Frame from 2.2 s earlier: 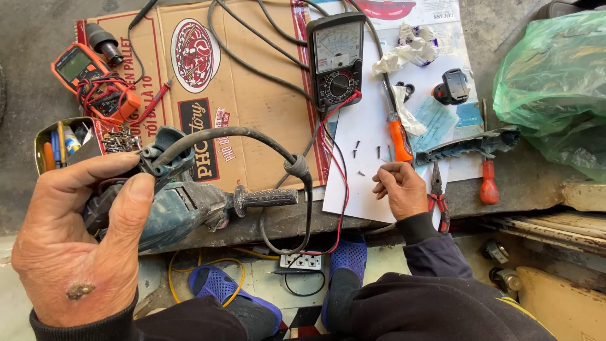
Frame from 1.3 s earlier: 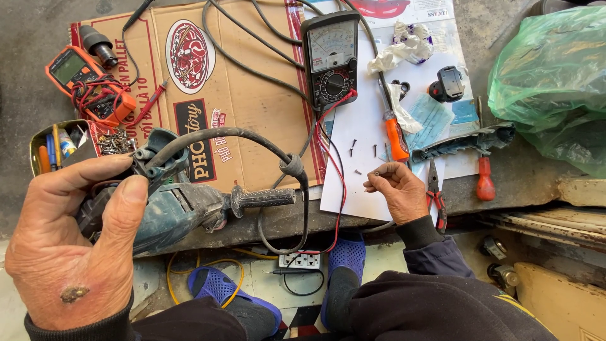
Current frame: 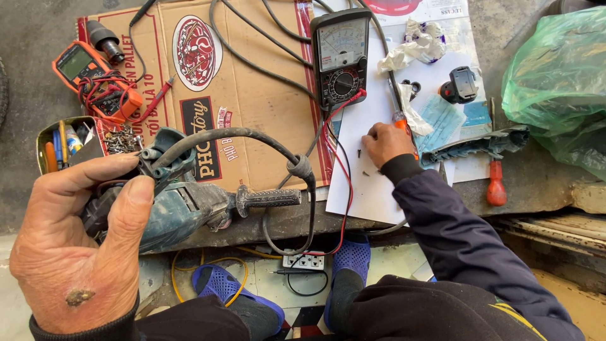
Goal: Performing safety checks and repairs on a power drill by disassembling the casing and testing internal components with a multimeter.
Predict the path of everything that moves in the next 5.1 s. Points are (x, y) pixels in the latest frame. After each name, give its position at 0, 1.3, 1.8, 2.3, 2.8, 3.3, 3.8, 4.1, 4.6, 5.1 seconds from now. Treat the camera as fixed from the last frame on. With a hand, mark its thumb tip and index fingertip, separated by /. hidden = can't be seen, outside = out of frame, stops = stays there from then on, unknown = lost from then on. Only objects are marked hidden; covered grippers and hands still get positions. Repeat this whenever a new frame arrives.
small dark screw: (365, 140) (394, 169) (391, 167) (375, 159) (365, 166) stops
small dark screw: (359, 152) (359, 152) (359, 152) (359, 152) (359, 152) (360, 149) (391, 169) (376, 178) (389, 171) (387, 176)
right hand: (368, 139)/(373, 139) (398, 180)/(400, 169) (395, 175)/(394, 160) (380, 164)/(378, 151) (399, 155)/(399, 146) (362, 151)/(366, 151) (398, 177)/(395, 167) (390, 184)/(393, 171) (396, 182)/(399, 171) (389, 183)/(388, 176)

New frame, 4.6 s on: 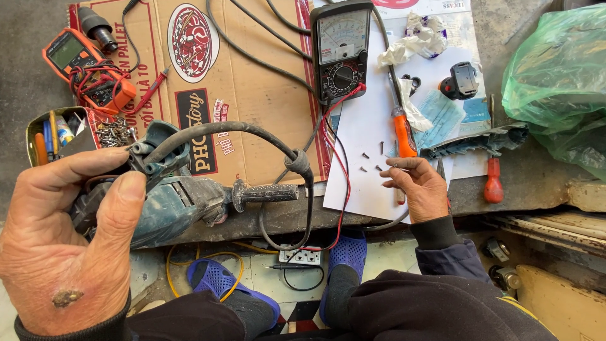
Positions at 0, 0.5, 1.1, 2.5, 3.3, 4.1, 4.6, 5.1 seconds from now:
teal power drill: (169, 201) (165, 202) (163, 206) (158, 247) (169, 224) (160, 200) (162, 198) (181, 238)
grey-teal drill handle cover: (473, 140) (473, 140) (473, 140) (473, 140) (473, 140) (456, 135) (477, 133) (498, 84)
left hand: (137, 188)/(101, 160) (134, 189)/(99, 162) (131, 189)/(101, 168) (148, 187)/(131, 166) (151, 177)/(136, 155) (124, 156)/(100, 132) (121, 151)/(103, 129) (167, 161)/(146, 144)
right hand: (394, 174)/(398, 163) (387, 175)/(386, 167) (362, 161)/(366, 158) (436, 179)/(438, 175) (487, 178)/(490, 167) (436, 122)/(443, 142) (473, 132)/(466, 140) (512, 89)/(483, 113)

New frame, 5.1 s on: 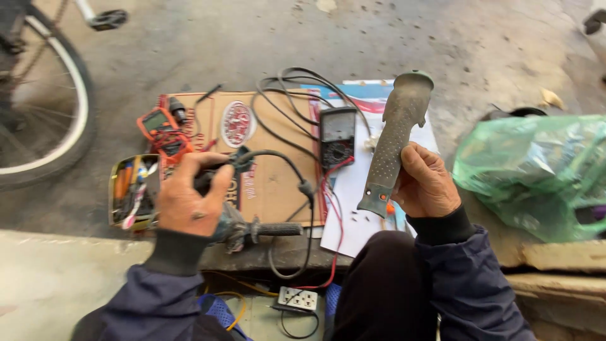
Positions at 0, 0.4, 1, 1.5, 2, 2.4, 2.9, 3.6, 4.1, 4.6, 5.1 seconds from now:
teal power drill: (227, 216) (210, 218) (193, 246) (187, 238) (190, 245) (196, 240) (199, 233) (199, 235) (196, 233) (195, 239) (192, 238)
grey-teal drill handle cover: (396, 142) (262, 124) (217, 184) (190, 178) (192, 175) (195, 177) (194, 177) (195, 178) (194, 179) (196, 181) (190, 180)
left hand: (232, 170)/(224, 160) (227, 178)/(226, 170) (197, 174)/(219, 166) (187, 163)/(194, 170) (187, 175)/(198, 165) (191, 176)/(200, 166) (192, 175)/(203, 166) (190, 176)/(202, 169) (190, 176)/(200, 171) (188, 166)/(199, 172) (186, 164)/(196, 171)
right hand: (407, 147)/(398, 159) (277, 121)/(274, 136) (227, 176)/(237, 195) (244, 189)/(241, 184) (257, 228)/(254, 212) (243, 234)/(238, 222) (242, 239)/(237, 231) (244, 245)/(240, 233) (256, 233)/(250, 217) (233, 238)/(230, 220) (225, 234)/(223, 223)

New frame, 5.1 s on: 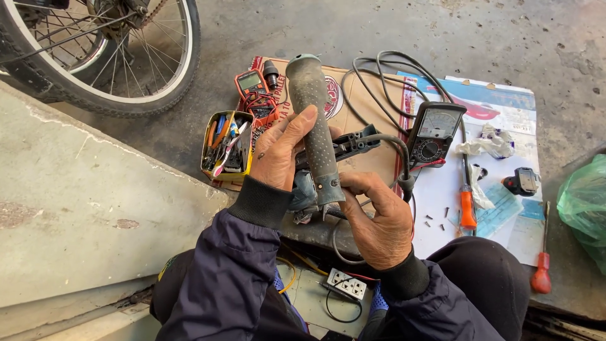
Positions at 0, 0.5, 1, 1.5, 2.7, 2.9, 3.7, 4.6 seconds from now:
teal power drill: (303, 185) (303, 182) (307, 186) (306, 188) (294, 193) (295, 193) (322, 160) (304, 185)
grey-teal drill handle cover: (315, 129) (315, 130) (322, 125) (321, 118) (302, 123) (300, 123) (302, 126) (303, 117)
left hand: (317, 112)/(319, 122) (317, 113)/(319, 121) (320, 123)/(322, 120) (319, 123)/(321, 124) (287, 113)/(305, 114) (287, 108)/(311, 109) (288, 111)/(313, 114) (306, 114)/(307, 119)
right hand: (332, 189)/(335, 177) (333, 190)/(334, 177) (357, 193)/(350, 181) (350, 193)/(354, 183) (332, 194)/(330, 176) (325, 192)/(327, 172) (323, 184)/(317, 186) (322, 181)/(325, 177)

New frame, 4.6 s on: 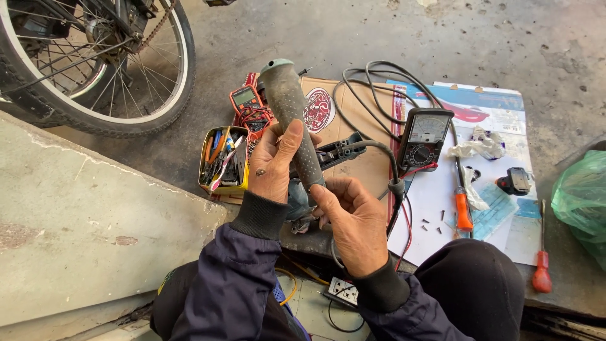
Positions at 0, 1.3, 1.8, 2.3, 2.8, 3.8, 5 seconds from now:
teal power drill: (297, 194) (318, 191) (323, 185) (318, 180) (316, 180) (290, 174) (275, 183)
grey-teal drill handle cover: (295, 128) (385, 111) (544, 210) (489, 193) stops
left hand: (295, 127)/(298, 131) (327, 141)/(322, 127) (335, 164)/(324, 130) (320, 156)/(317, 136) (317, 157)/(315, 138) (332, 169)/(332, 140) (333, 161)/(325, 143)
right hand: (315, 189)/(318, 185) (434, 170)/(438, 169) (566, 253)/(579, 252) (525, 253)/(551, 242) (419, 227)/(423, 217) (404, 147)/(407, 139) (335, 147)/(334, 145)

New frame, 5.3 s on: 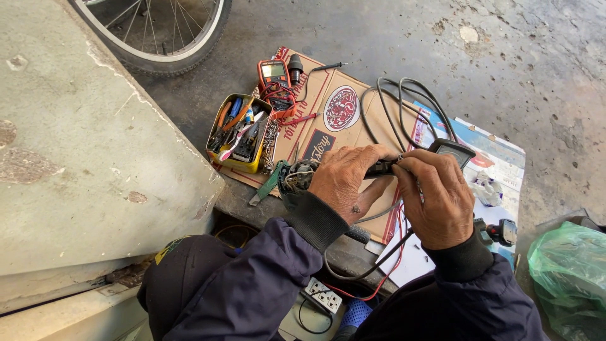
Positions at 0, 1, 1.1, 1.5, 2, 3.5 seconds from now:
teal power drill: (317, 180) (311, 182) (310, 182) (311, 182) (313, 182) (380, 170)
left hand: (391, 178)/(393, 158) (390, 180)/(394, 155) (390, 179)/(393, 155) (389, 181)/(393, 157) (390, 181)/(393, 156) (401, 164)/(396, 153)
right hand: (399, 164)/(400, 162) (400, 182)/(399, 170) (403, 183)/(400, 169) (407, 183)/(401, 171) (403, 179)/(402, 170) (560, 189)/(562, 171)

